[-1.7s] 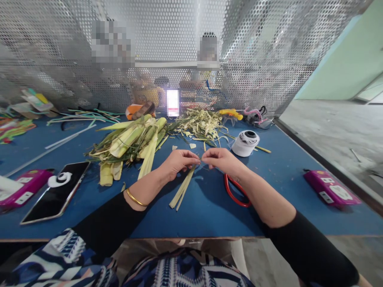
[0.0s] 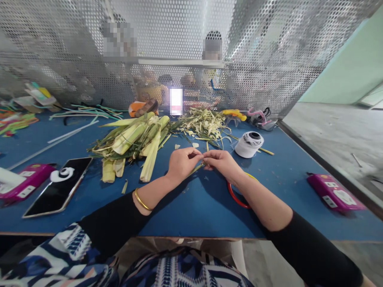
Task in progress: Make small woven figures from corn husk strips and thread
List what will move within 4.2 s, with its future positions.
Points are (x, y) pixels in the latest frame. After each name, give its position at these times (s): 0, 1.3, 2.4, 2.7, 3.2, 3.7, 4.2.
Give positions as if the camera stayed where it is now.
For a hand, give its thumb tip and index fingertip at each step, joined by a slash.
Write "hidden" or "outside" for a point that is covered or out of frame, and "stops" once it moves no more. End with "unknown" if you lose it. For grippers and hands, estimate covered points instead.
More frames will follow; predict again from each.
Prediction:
bundle of thin corn husk strips: (193, 171) (185, 182) (188, 173) (184, 175) (182, 174) (182, 173) (182, 170)
left hand: (202, 156)/(202, 158) (199, 152)/(196, 156) (205, 157)/(205, 158) (204, 152)/(199, 157) (205, 150)/(195, 154) (206, 150)/(197, 155) (202, 148)/(190, 152)
right hand: (202, 161)/(201, 159) (202, 159)/(205, 163) (207, 149)/(208, 153) (201, 156)/(203, 160) (201, 159)/(201, 162) (201, 158)/(202, 163) (207, 159)/(209, 163)

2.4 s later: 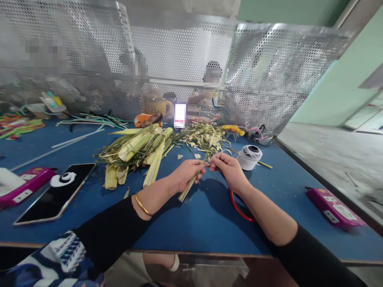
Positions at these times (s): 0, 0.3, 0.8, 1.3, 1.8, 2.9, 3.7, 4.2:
bundle of thin corn husk strips: (191, 183) (188, 184) (186, 182) (186, 182) (186, 178) (181, 175) (180, 172) (178, 169)
scissors with red and yellow handles: (233, 197) (233, 197) (233, 197) (233, 197) (233, 197) (234, 190) (254, 186) (221, 189)
left hand: (208, 167)/(208, 168) (207, 161)/(203, 166) (208, 159)/(199, 163) (210, 160)/(201, 164) (207, 157)/(195, 161) (200, 151)/(188, 155) (199, 151)/(192, 154) (195, 152)/(193, 153)
right hand: (211, 159)/(212, 163) (205, 165)/(207, 169) (205, 168)/(205, 171) (205, 167)/(206, 173) (209, 169)/(211, 173) (222, 163)/(219, 165) (244, 194)/(241, 176) (230, 170)/(202, 187)

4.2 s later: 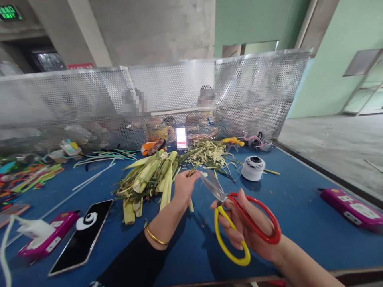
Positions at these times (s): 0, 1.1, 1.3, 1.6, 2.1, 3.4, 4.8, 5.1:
bundle of thin corn husk strips: (190, 191) (193, 195) (192, 195) (194, 197) (194, 194) (205, 169) (211, 164) (209, 165)
scissors with red and yellow handles: (233, 209) (227, 203) (232, 199) (229, 206) (226, 207) stops
left hand: (203, 173)/(201, 173) (206, 175)/(201, 178) (205, 173)/(198, 177) (207, 174)/(199, 179) (198, 166)/(200, 175) (212, 183)/(214, 182) (216, 185)/(219, 187) (214, 185)/(217, 189)
right hand: (238, 188)/(216, 209) (225, 184)/(213, 199) (218, 198)/(223, 202) (229, 202)/(232, 202) (204, 167)/(207, 173) (218, 165)/(214, 169) (212, 174)/(214, 179) (214, 171)/(217, 174)

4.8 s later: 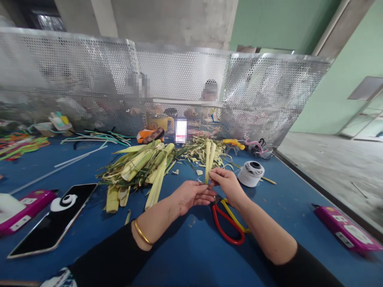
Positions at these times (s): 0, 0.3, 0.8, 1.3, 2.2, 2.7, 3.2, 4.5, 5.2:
bundle of thin corn husk strips: (209, 163) (206, 163) (211, 167) (212, 169) (204, 171) (198, 171) (196, 173) (202, 174) (203, 178)
left hand: (210, 185)/(213, 188) (208, 184)/(211, 189) (210, 191)/(213, 194) (206, 178)/(211, 184) (200, 177)/(206, 178) (197, 170)/(200, 176) (195, 170)/(200, 173) (204, 175)/(205, 174) (203, 178)/(208, 180)
right hand: (208, 173)/(209, 179) (211, 170)/(213, 174) (209, 173)/(212, 176) (212, 169)/(217, 174) (209, 174)/(208, 174) (200, 186)/(199, 191) (199, 190)/(200, 194) (212, 168)/(211, 171) (213, 166)/(214, 174)

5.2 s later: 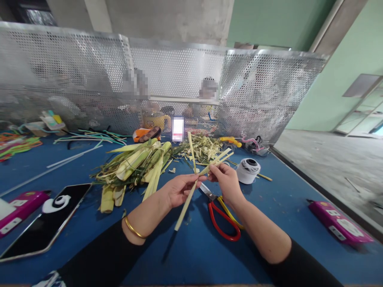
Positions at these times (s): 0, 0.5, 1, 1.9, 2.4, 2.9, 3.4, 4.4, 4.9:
bundle of thin corn husk strips: (199, 176) (199, 176) (197, 176) (189, 171) (189, 171) (202, 178) (193, 175) stops
left hand: (199, 176)/(204, 178) (201, 177)/(204, 177) (199, 174)/(202, 174) (191, 168)/(194, 170) (190, 168)/(193, 167) (202, 175)/(207, 180) (194, 171)/(196, 170) (195, 171)/(197, 171) (197, 172)/(199, 175)
right hand: (209, 164)/(210, 172) (208, 166)/(209, 170) (209, 164)/(204, 166) (200, 180)/(194, 181) (196, 196)/(199, 197) (203, 169)/(205, 176) (198, 178)/(205, 186) (199, 178)/(198, 176) (201, 183)/(204, 189)

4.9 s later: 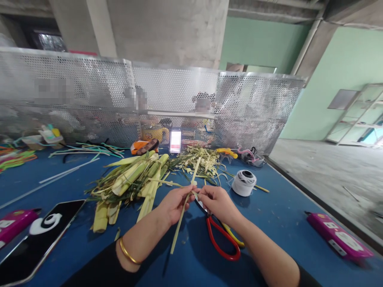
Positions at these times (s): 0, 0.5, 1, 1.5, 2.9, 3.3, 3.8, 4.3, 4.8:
bundle of thin corn husk strips: (191, 189) (192, 189) (201, 200) (206, 218) (191, 194) (197, 187) (188, 181) (194, 190) (203, 199)
left hand: (195, 185)/(197, 188) (194, 186)/(196, 187) (206, 200)/(209, 203) (216, 214)/(216, 217) (199, 191)/(200, 192) (195, 184)/(202, 188) (184, 177)/(190, 177) (197, 184)/(199, 190) (210, 196)/(207, 204)
right hand: (199, 197)/(202, 203) (197, 195)/(203, 204) (201, 186)/(209, 199) (198, 193)/(201, 200) (188, 211)/(185, 213) (206, 184)/(207, 191) (199, 189)/(199, 192) (205, 189)/(200, 193) (208, 186)/(212, 195)

